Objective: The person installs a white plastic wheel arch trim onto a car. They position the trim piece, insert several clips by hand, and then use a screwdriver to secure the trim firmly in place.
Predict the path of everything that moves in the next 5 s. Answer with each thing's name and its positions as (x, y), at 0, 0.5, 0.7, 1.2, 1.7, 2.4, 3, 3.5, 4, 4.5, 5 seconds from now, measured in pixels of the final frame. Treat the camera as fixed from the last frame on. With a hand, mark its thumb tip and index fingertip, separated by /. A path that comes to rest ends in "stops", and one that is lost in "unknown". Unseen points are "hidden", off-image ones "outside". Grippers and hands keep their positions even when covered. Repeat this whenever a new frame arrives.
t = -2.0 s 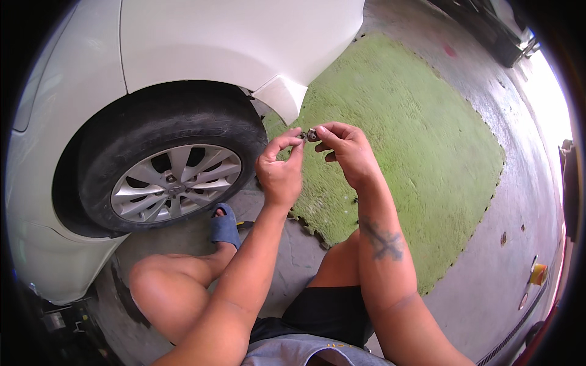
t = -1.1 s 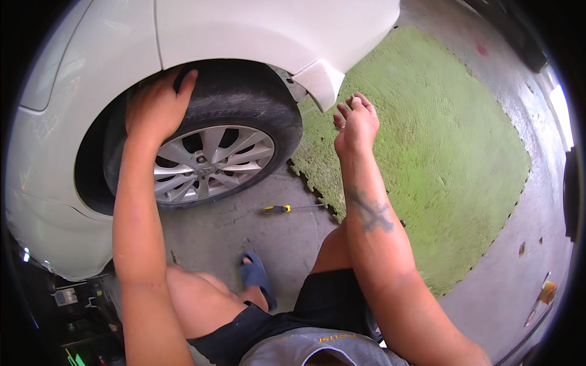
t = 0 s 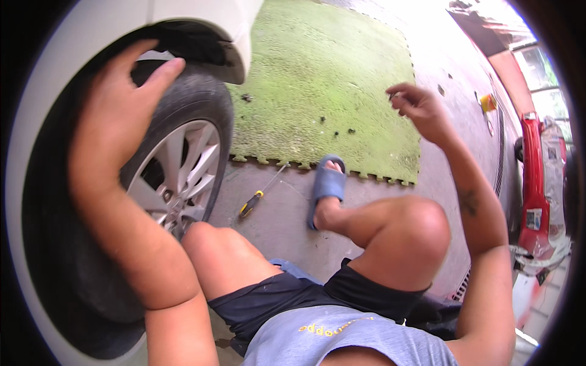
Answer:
yellow and black screwdriver: (259, 194) (259, 194) (259, 194) (259, 194) (259, 194) (259, 199) (261, 156) (222, 131) (227, 135) (223, 134) (220, 131)
small metallic fastener: (391, 96) (355, 158) (353, 148) (347, 125) (341, 103) stops
small black plastic clip: hidden (332, 162) (335, 163) (341, 140) (348, 117) stops
left hand: (172, 62)/(146, 45) (168, 66)/(134, 48) (165, 65)/(133, 48) (149, 75)/(128, 55) (139, 75)/(124, 51) (249, 215)/(244, 205) (272, 200)/(259, 188) (206, 167)/(224, 171) (217, 170)/(229, 174) (211, 168)/(224, 172) (225, 165)/(213, 163)
right hand: (393, 101)/(387, 94) (349, 164)/(353, 159) (338, 166)/(341, 163) (348, 137)/(352, 134) (356, 126)/(361, 124) (357, 141)/(360, 139) (271, 101)/(284, 92) (217, 86)/(222, 88) (217, 88)/(218, 85) (216, 86)/(219, 81) (217, 78)/(217, 77)

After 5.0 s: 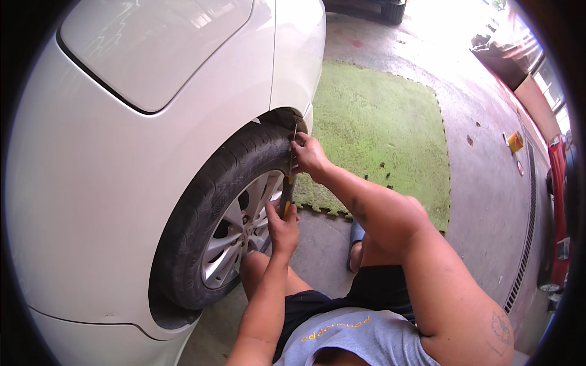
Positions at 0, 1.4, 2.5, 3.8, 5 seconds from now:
yellow and black screwdriver: (290, 180) (279, 176) (277, 175) (282, 175) (289, 174)
left hand: (293, 205)/(284, 203) (275, 200)/(267, 198) (256, 199)/(277, 199) (269, 193)/(283, 193) (277, 193)/(284, 192)
right hand: (290, 141)/(290, 140) (287, 132)/(287, 137) stops

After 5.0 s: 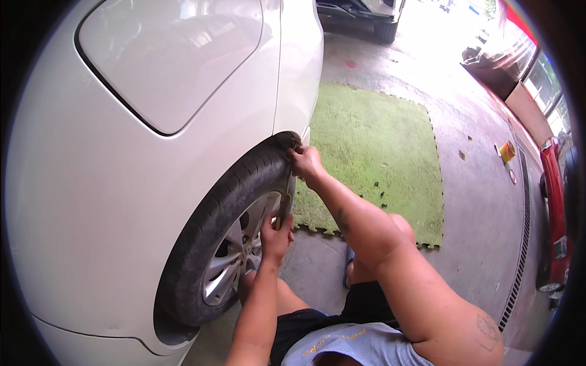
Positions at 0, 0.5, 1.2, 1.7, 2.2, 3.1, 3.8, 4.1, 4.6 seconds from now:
yellow and black screwdriver: (286, 195) (281, 194) (285, 196) (280, 197) (283, 197) (283, 196) (286, 216) (296, 241) (299, 242)
left hand: (275, 214)/(281, 213) (283, 210)/(273, 202) (275, 207)/(290, 207) (284, 208)/(277, 205) (278, 202)/(286, 204) (278, 204)/(285, 201) (291, 224)/(284, 219) (302, 250)/(297, 246) (303, 253)/(299, 245)
right hand: (283, 150)/(285, 160) (285, 147)/(286, 158) (298, 150)/(305, 133) (298, 150)/(303, 136) (301, 150)/(304, 137) (300, 147)/(305, 137) (311, 164)/(322, 136) (314, 165)/(323, 133) (329, 165)/(327, 137)

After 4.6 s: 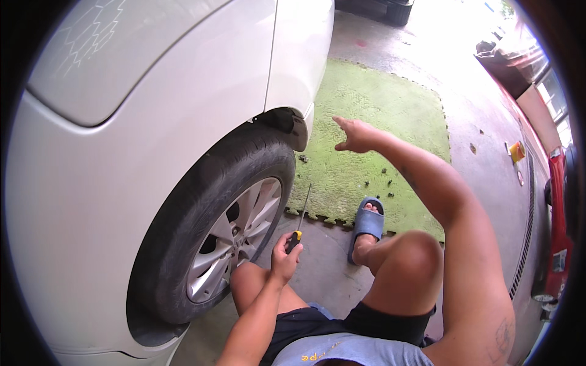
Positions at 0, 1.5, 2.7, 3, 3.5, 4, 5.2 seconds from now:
yellow and black screwdriver: (298, 232) (290, 190) stops
left hand: (301, 246)/(297, 235) (289, 200)/(288, 192) (291, 204)/(280, 192) (293, 206)/(282, 197) (292, 204)/(282, 194) (290, 202)/(282, 192) (281, 195)/(291, 196)
right hand: (336, 149)/(335, 117) (298, 144)/(312, 114) stops

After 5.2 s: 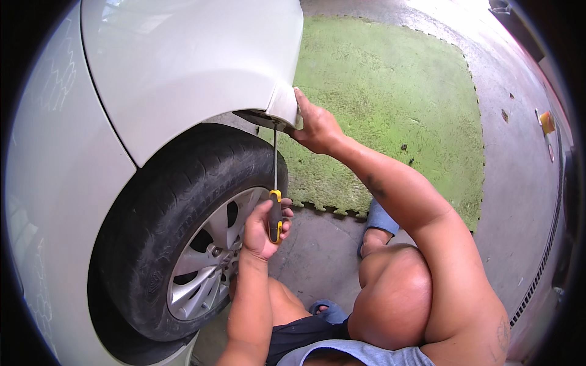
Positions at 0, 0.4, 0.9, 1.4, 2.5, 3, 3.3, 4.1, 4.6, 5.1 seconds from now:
left hand: (269, 199)/(284, 196) (264, 197)/(283, 198) (268, 199)/(283, 195) (282, 198)/(269, 188) (283, 200)/(270, 191) (269, 198)/(280, 193) (287, 199)/(275, 193) (282, 199)/(274, 191) (271, 201)/(287, 199) (267, 200)/(276, 200)

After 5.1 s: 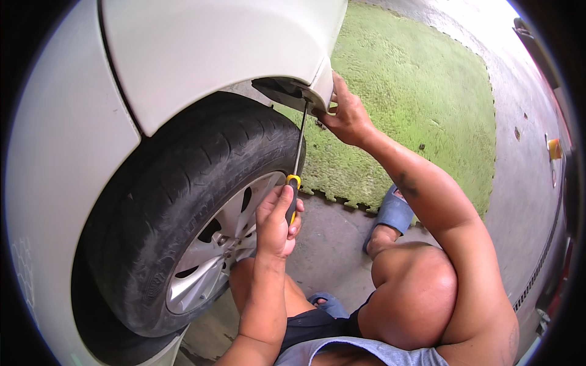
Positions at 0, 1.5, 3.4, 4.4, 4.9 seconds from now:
left hand: (284, 187)/(293, 187) (305, 186)/(293, 178) (304, 186)/(289, 180) (286, 189)/(298, 185) (298, 187)/(281, 178)

